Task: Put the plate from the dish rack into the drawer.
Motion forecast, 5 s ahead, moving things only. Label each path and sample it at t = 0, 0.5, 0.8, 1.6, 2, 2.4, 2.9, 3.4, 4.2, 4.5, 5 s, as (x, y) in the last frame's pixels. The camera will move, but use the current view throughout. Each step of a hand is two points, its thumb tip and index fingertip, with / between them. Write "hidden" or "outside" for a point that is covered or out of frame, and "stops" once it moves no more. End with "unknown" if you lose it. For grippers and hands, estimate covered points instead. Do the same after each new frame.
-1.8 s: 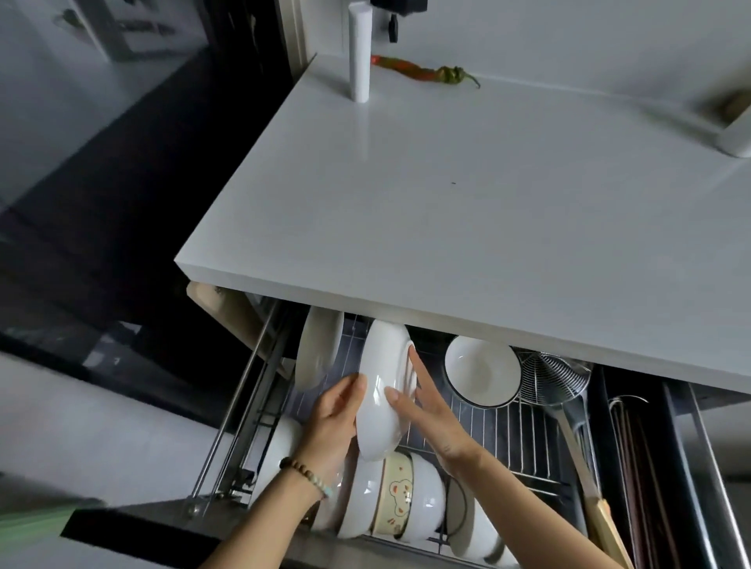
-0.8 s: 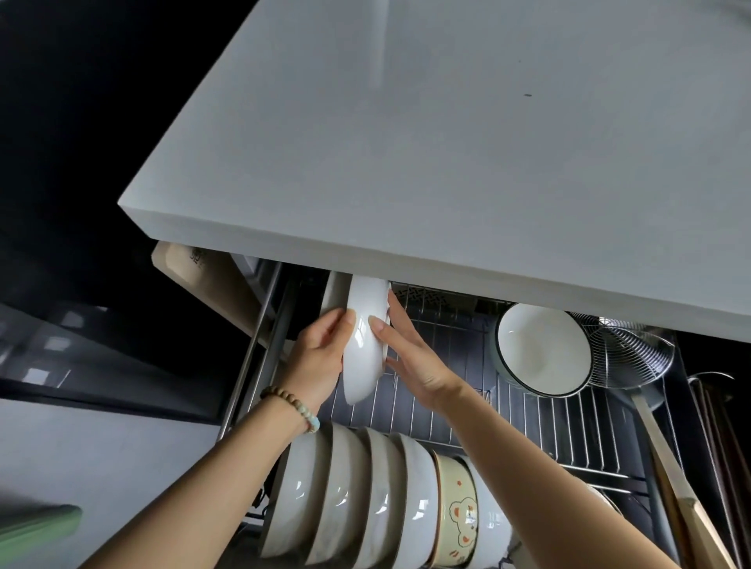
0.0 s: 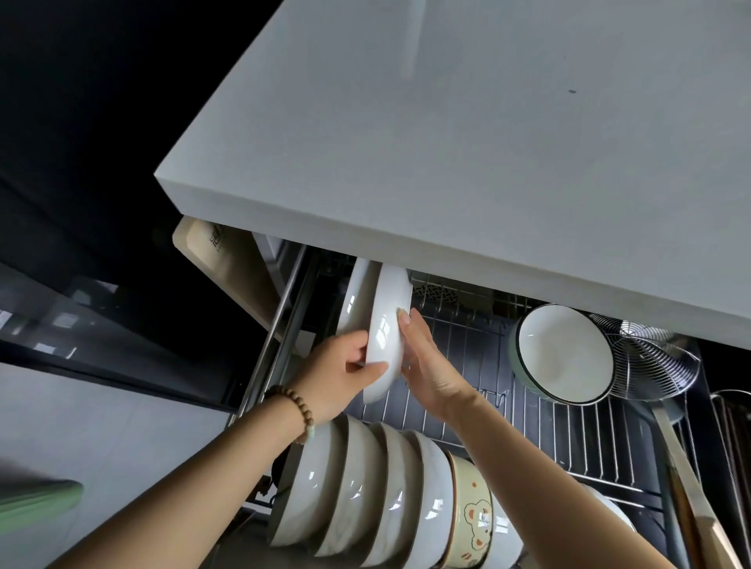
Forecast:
white ceramic plate: (388, 328) (408, 327) (399, 323) (406, 321) (405, 319) (394, 314) stops
left hand: (388, 362)/(397, 345) (399, 358)/(407, 347) (394, 346)/(398, 340) (399, 353)/(376, 374) (409, 348)/(386, 361) (385, 373)/(384, 349) outside unknown
right hand: (386, 321)/(397, 308) (414, 307)/(396, 310) (402, 302)/(391, 305) (393, 330)/(395, 296) (396, 319)/(399, 291) (466, 359)/(468, 328) outside unknown

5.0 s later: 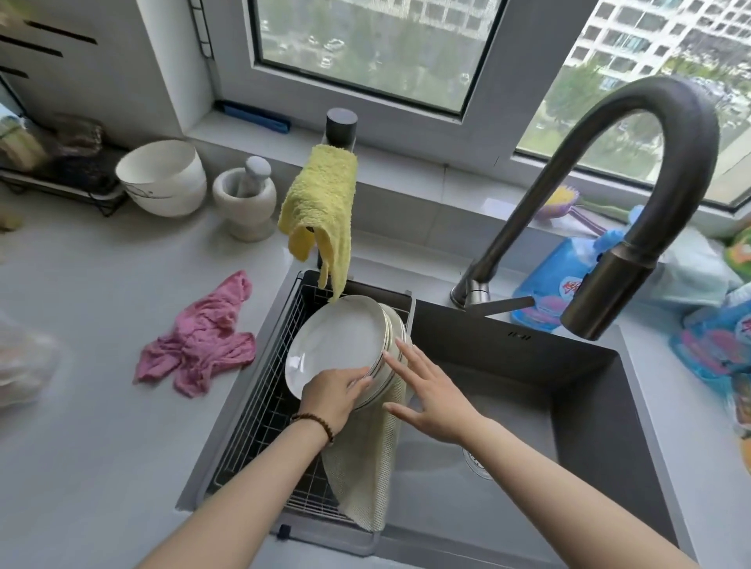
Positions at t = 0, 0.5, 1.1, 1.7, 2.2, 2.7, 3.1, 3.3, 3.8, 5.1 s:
white ceramic plate: (336, 348) (337, 344) (287, 412) hidden hidden hidden hidden hidden hidden hidden
left hand: (371, 374)/(371, 367) (341, 346)/(338, 373) (263, 404)/(280, 419) unknown
right hand: (382, 403)/(381, 349) (375, 395)/(381, 348) (295, 434)/(350, 359) unknown

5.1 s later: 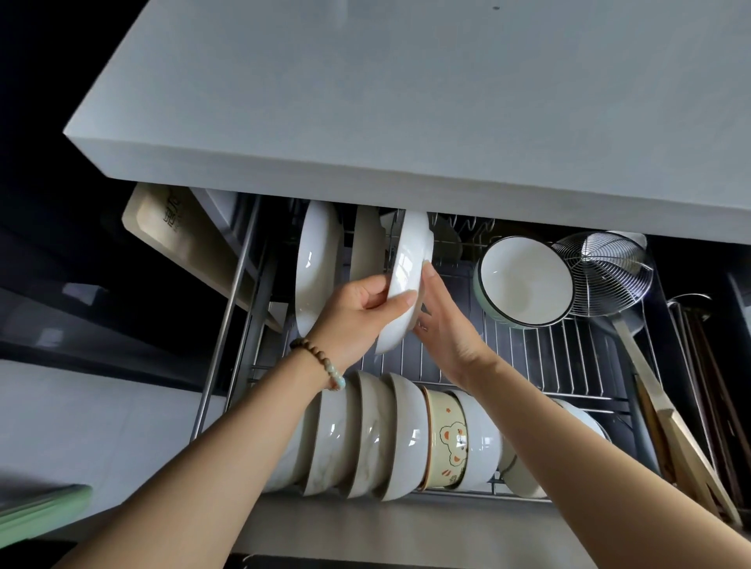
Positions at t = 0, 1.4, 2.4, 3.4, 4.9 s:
white ceramic plate: (405, 279) (388, 274) stops
left hand: (412, 294)/(422, 281) (394, 287)/(407, 267) (360, 267)/(365, 253) unknown
right hand: (415, 270)/(394, 260) (391, 252)/(371, 260) (404, 274)/(418, 261) unknown

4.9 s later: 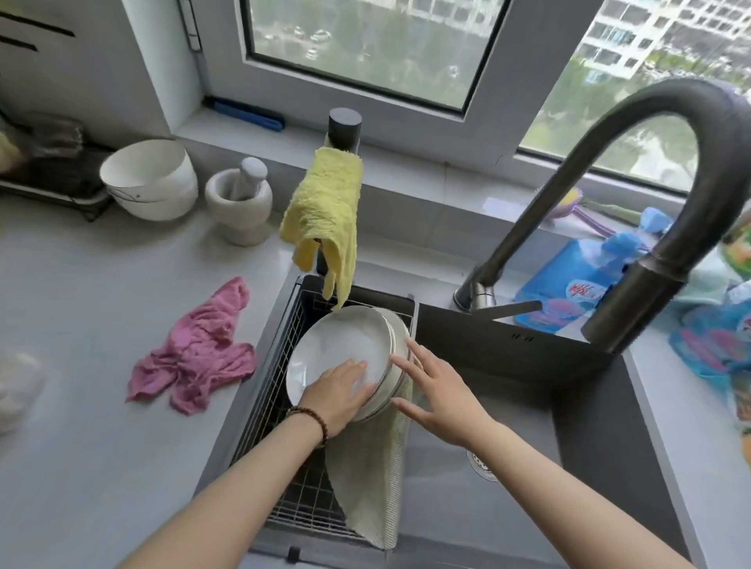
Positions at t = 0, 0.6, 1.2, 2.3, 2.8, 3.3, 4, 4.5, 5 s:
white ceramic plate: (338, 358) (337, 359) (328, 357) (286, 399) outside hidden hidden hidden hidden
left hand: (374, 381)/(366, 356) (382, 370)/(378, 369) (364, 361)/(354, 380) (283, 400)/(293, 394) unknown
right hand: (391, 398)/(389, 352) (391, 400)/(388, 354) (379, 392)/(367, 356) (285, 430)/(321, 345) outside unknown

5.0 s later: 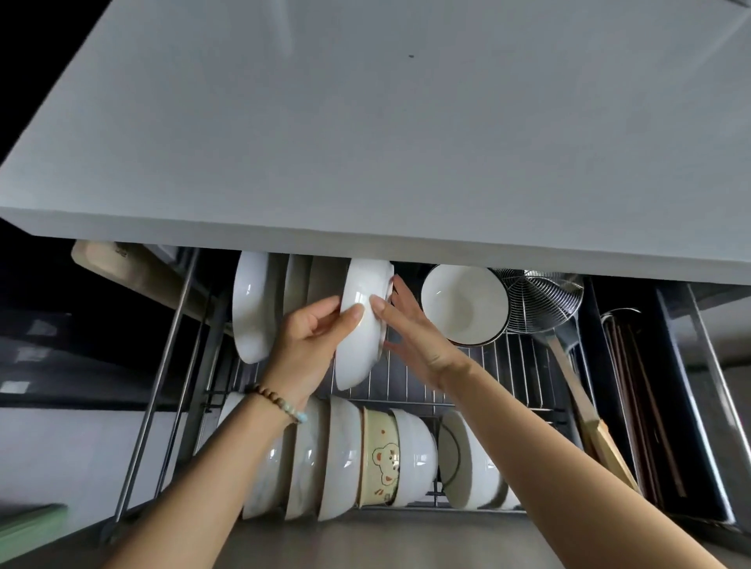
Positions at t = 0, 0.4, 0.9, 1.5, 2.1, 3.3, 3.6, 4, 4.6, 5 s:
white ceramic plate: (364, 321) (337, 317) (338, 315) (346, 312) (346, 301) (361, 307) (357, 311) (346, 303) (349, 304) (348, 317)
left hand: (362, 307)/(374, 303) (332, 308)/(343, 305) (333, 303)/(343, 304) (347, 347)/(347, 343) (342, 332)/(342, 332) (362, 339)/(368, 334) (357, 348)/(361, 352) (350, 330)/(333, 343) (350, 326)/(332, 343) (335, 328)/(328, 300)
right hand: (366, 307)/(369, 276) (338, 305)/(344, 272) (342, 299)/(352, 275) (344, 301)/(351, 295) (345, 284)/(350, 283) (363, 296)/(350, 287) (366, 298)/(351, 291) (348, 287)/(352, 284) (355, 286)/(337, 292) (388, 328)/(405, 296)

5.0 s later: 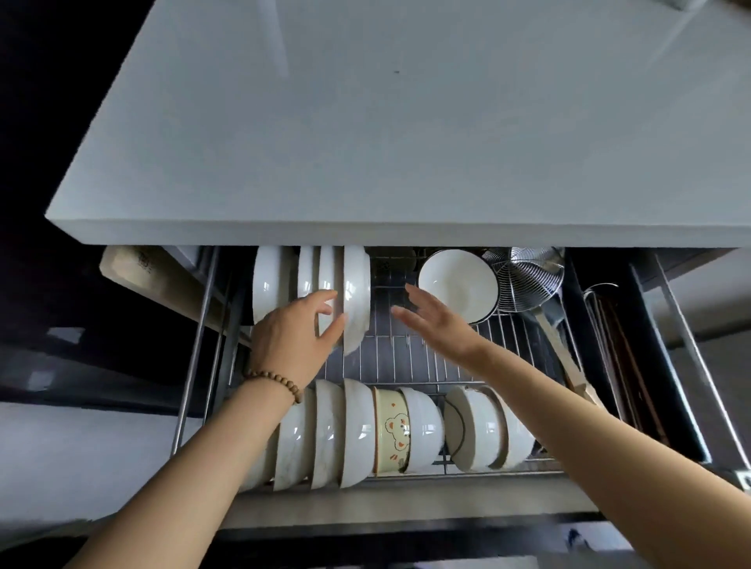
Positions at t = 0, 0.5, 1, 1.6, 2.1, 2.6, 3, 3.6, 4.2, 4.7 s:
left hand: (347, 309)/(338, 286) outside unknown
right hand: (393, 308)/(406, 282) outside unknown

